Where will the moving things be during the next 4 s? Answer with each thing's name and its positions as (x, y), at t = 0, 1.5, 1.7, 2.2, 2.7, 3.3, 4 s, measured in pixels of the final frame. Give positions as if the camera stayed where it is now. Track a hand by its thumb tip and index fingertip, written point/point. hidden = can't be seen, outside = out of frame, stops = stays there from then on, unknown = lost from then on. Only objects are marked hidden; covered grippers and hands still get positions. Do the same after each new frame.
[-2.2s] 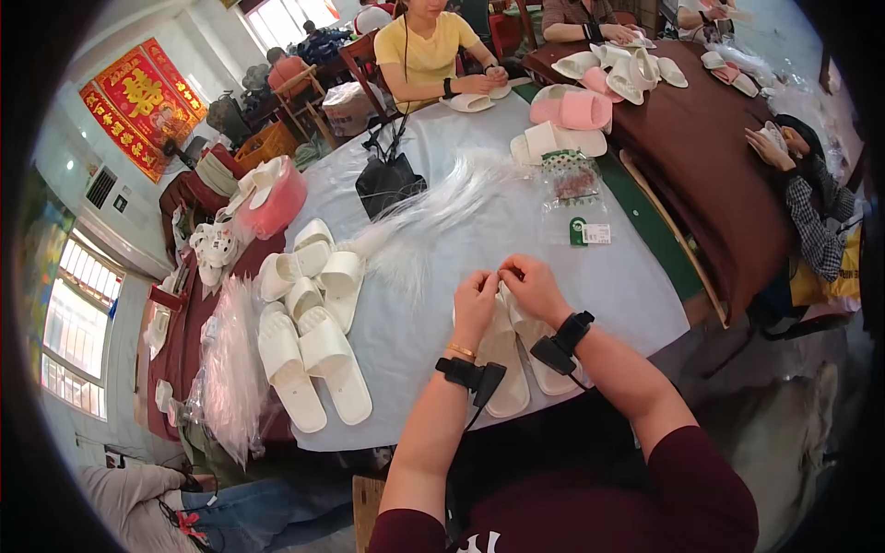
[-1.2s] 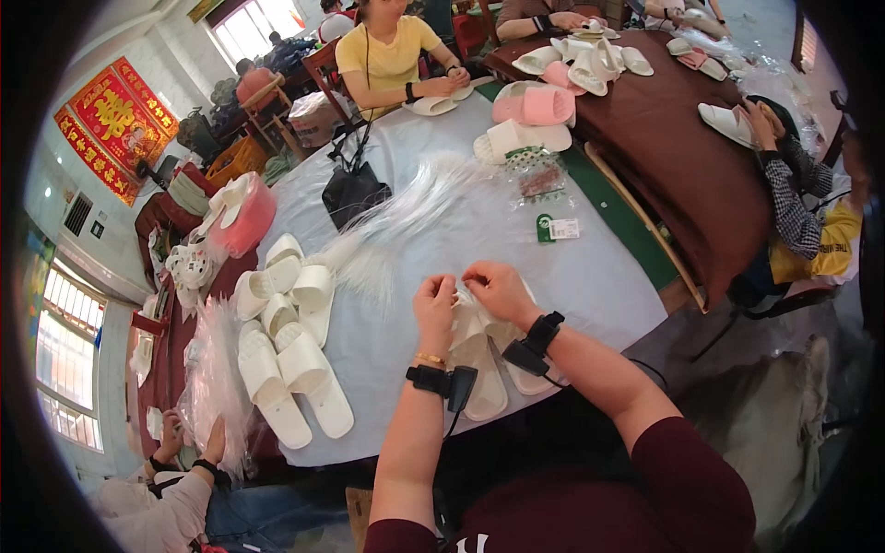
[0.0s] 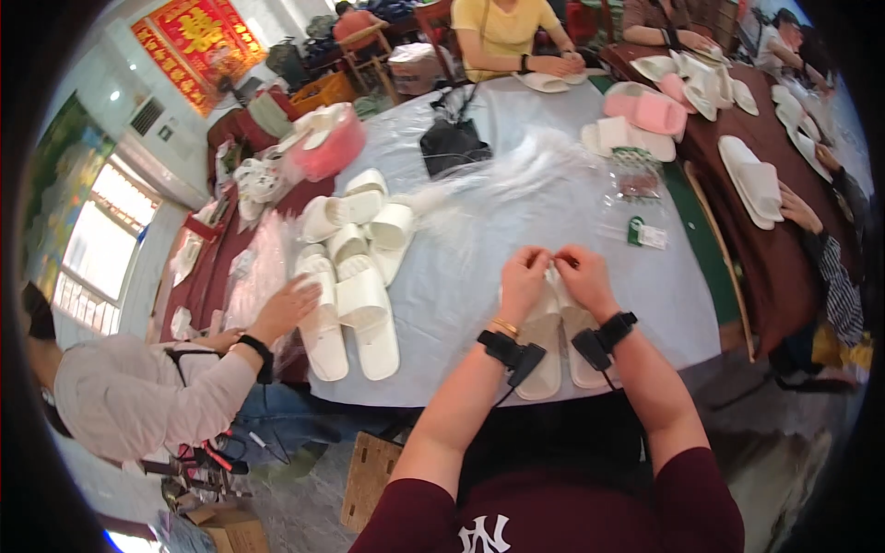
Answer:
thin clear plastic tie: (552, 259) (528, 259) stops
left hand: (529, 252)/(530, 253) (523, 260)/(521, 261) (522, 256)/(522, 257) (521, 261)/(519, 260) (521, 260)/(519, 259) (522, 261)/(521, 261) (520, 266)/(522, 270)

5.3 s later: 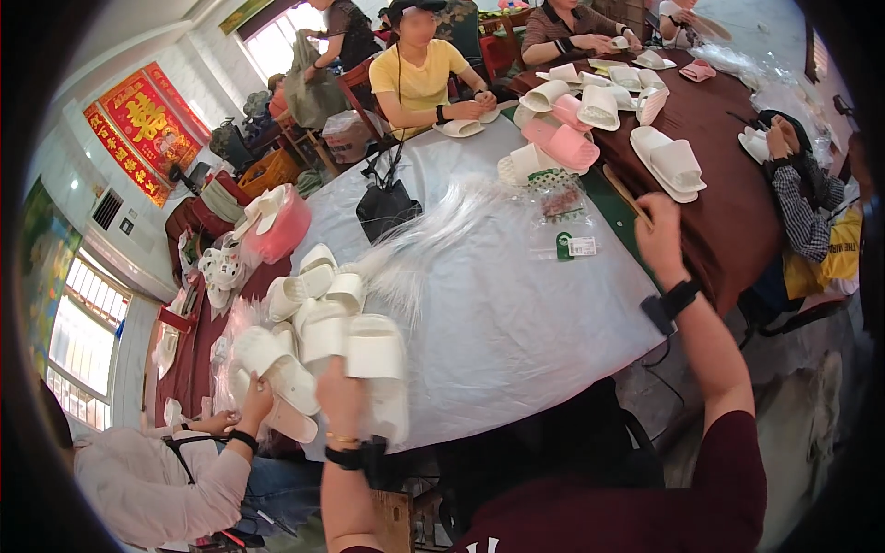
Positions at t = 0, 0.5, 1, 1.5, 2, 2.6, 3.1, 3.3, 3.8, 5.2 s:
white slipper: (378, 373) (345, 342) (346, 352) stops
white slipper: (669, 160) (673, 162) (664, 171) (572, 233) (498, 341) (496, 346) (464, 382) (486, 364) stops
white slipper: (660, 173) (663, 172) (654, 182) (572, 254) (508, 365) (507, 371) (562, 326) (535, 333) (538, 340) (532, 341)
left hand: (354, 368)/(346, 361) (356, 388)/(339, 374) (377, 397)/(371, 386) (416, 374)/(425, 369) (445, 369)/(450, 358) (435, 369)/(442, 359) (425, 325)/(433, 323) (458, 312)/(441, 298) (445, 322)/(432, 315) (425, 298)/(429, 297)
right hand: (643, 218)/(642, 201) (679, 192)/(694, 177) (671, 207)/(684, 194) (640, 249)/(634, 231) (568, 327)/(558, 300) (564, 321)/(563, 317) (572, 263)/(570, 256) (534, 286)/(534, 262) (550, 322)/(550, 293) (442, 312)/(439, 309)

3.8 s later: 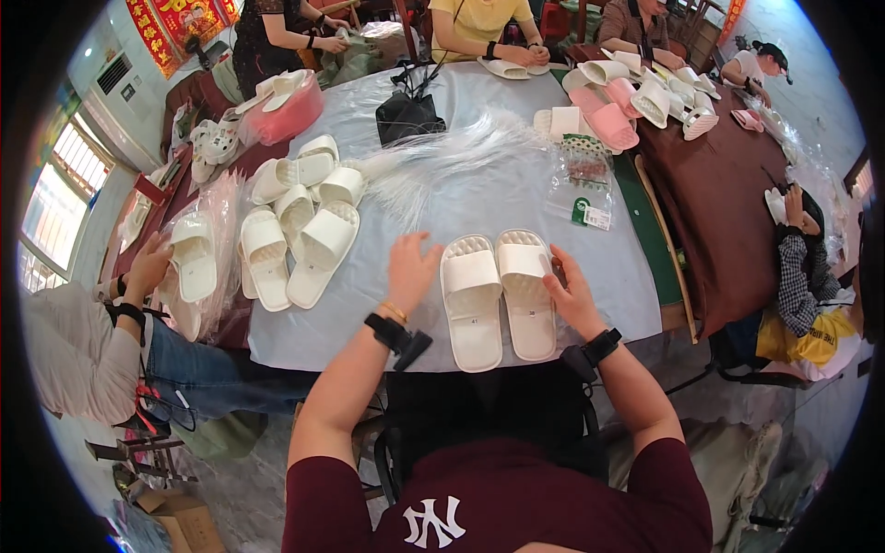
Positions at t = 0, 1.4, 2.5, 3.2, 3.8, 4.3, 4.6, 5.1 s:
thin clear plastic tie: hidden (431, 224) hidden hidden (517, 356) (511, 402) (504, 371) (508, 377)
left hand: (437, 247)/(425, 236) (425, 216)/(428, 216) (442, 212)/(438, 198) (479, 319)/(478, 331) (492, 358)/(482, 355) (489, 398)/(480, 393) (481, 367)/(474, 362) (485, 368)/(479, 364)
right hand: (544, 279)/(551, 251) (441, 234)/(437, 230) (561, 343)/(552, 349) (619, 260)/(618, 240) (542, 353)/(544, 351) (533, 405)/(537, 402) (523, 387)/(529, 384) (529, 395)/(535, 394)

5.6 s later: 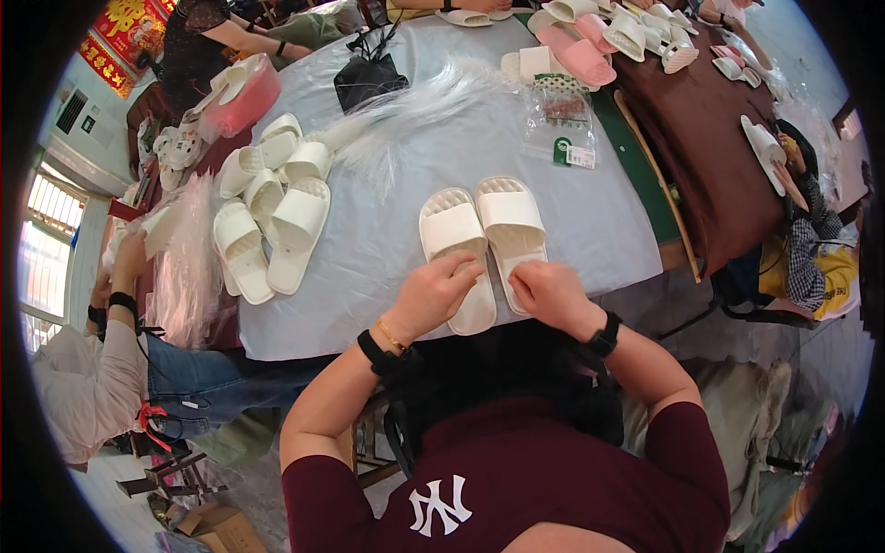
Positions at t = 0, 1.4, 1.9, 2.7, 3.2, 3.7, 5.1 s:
white slipper: (455, 252) (455, 252) (455, 252) (455, 252) (455, 252) (455, 252) (467, 265)
thin clear plastic tie: (498, 274) (467, 213) (474, 191) (467, 183) (466, 184) (465, 185) hidden
left hand: (471, 282)/(480, 274) (402, 217)/(404, 232) (425, 197)/(423, 197) (452, 180)/(457, 178) (446, 177)/(452, 175) (447, 178)/(454, 177) (477, 228)/(462, 191)
right hand: (513, 281)/(522, 283) (536, 205)/(535, 202) (522, 169)/(525, 167) (484, 184)/(482, 179) (485, 186)/(482, 184) unknown

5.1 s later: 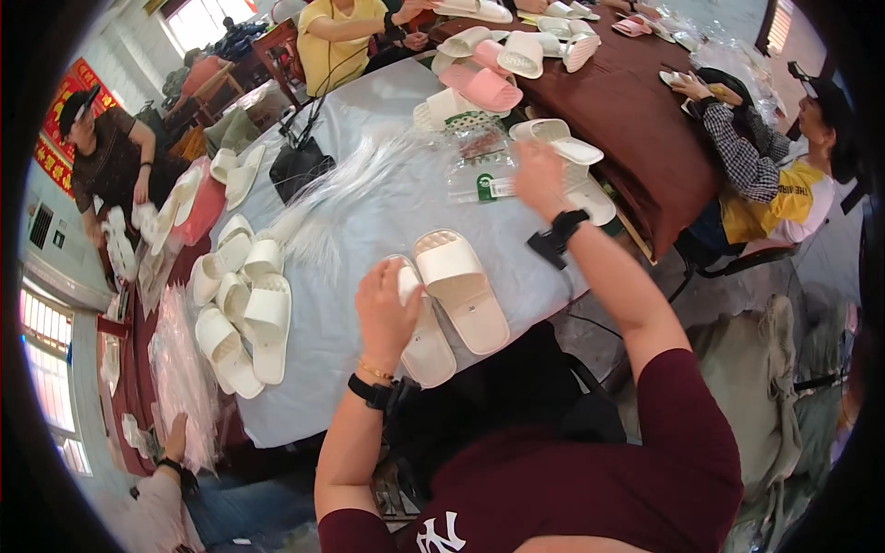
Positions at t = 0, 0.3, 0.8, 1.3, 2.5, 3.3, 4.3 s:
white slipper: (418, 325) (414, 314) (368, 366) hidden hidden hidden hidden
white slipper: (460, 290) (459, 288) (365, 330) (179, 327) (223, 323) stops
white slipper: (557, 140) (549, 133) (565, 129) (502, 108) (415, 306) stops
white slipper: (586, 194) (586, 194) (586, 194) (474, 182) (451, 266) stops
left hand: (418, 289)/(394, 260) (450, 288)/(422, 265) (348, 300)/(337, 275) (154, 326)/(138, 302) (394, 313)/(376, 282) (324, 266)/(320, 269) (357, 270)/(360, 265)
right hand: (515, 170)/(512, 149) (580, 166)/(580, 144) (611, 143)/(609, 128) (581, 139)/(580, 122) (476, 320)/(472, 282) (469, 323)/(473, 285) (372, 278)/(366, 273)

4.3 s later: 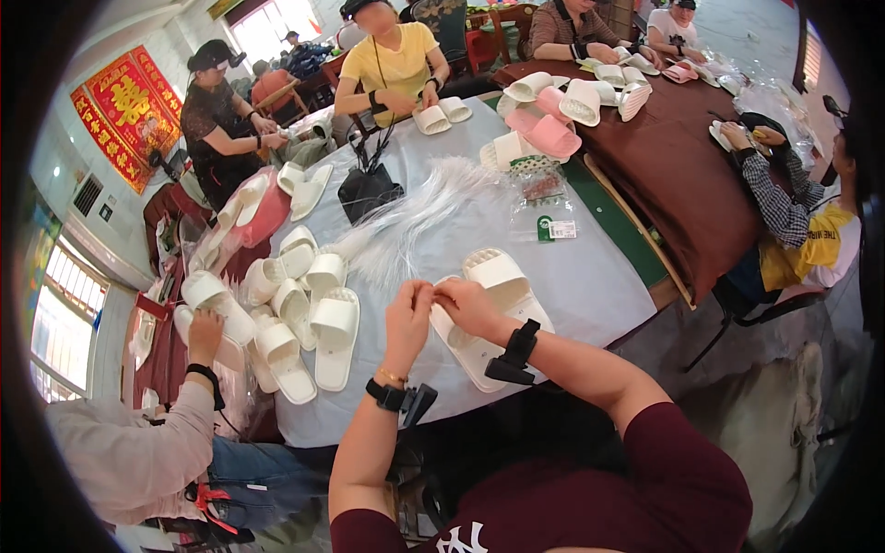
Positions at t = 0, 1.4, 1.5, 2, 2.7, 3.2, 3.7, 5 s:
thin clear plastic tie: (426, 281) (517, 320) (517, 319) (519, 318) (530, 316) (504, 349) (517, 373) (536, 375)
left hand: (423, 290)/(426, 285) (483, 362)/(483, 348) (484, 362)/(478, 346) (485, 351)/(481, 341) (491, 352)/(488, 352) (492, 359)/(489, 354) (507, 390)/(506, 383) (532, 395)/(530, 386)
right hand: (436, 299)/(430, 294) (562, 275)/(550, 279) (562, 278)/(550, 281) (566, 277)/(554, 280) (582, 264)/(573, 252) (518, 352)/(518, 346) (533, 373)/(533, 369) (544, 370)/(544, 365)

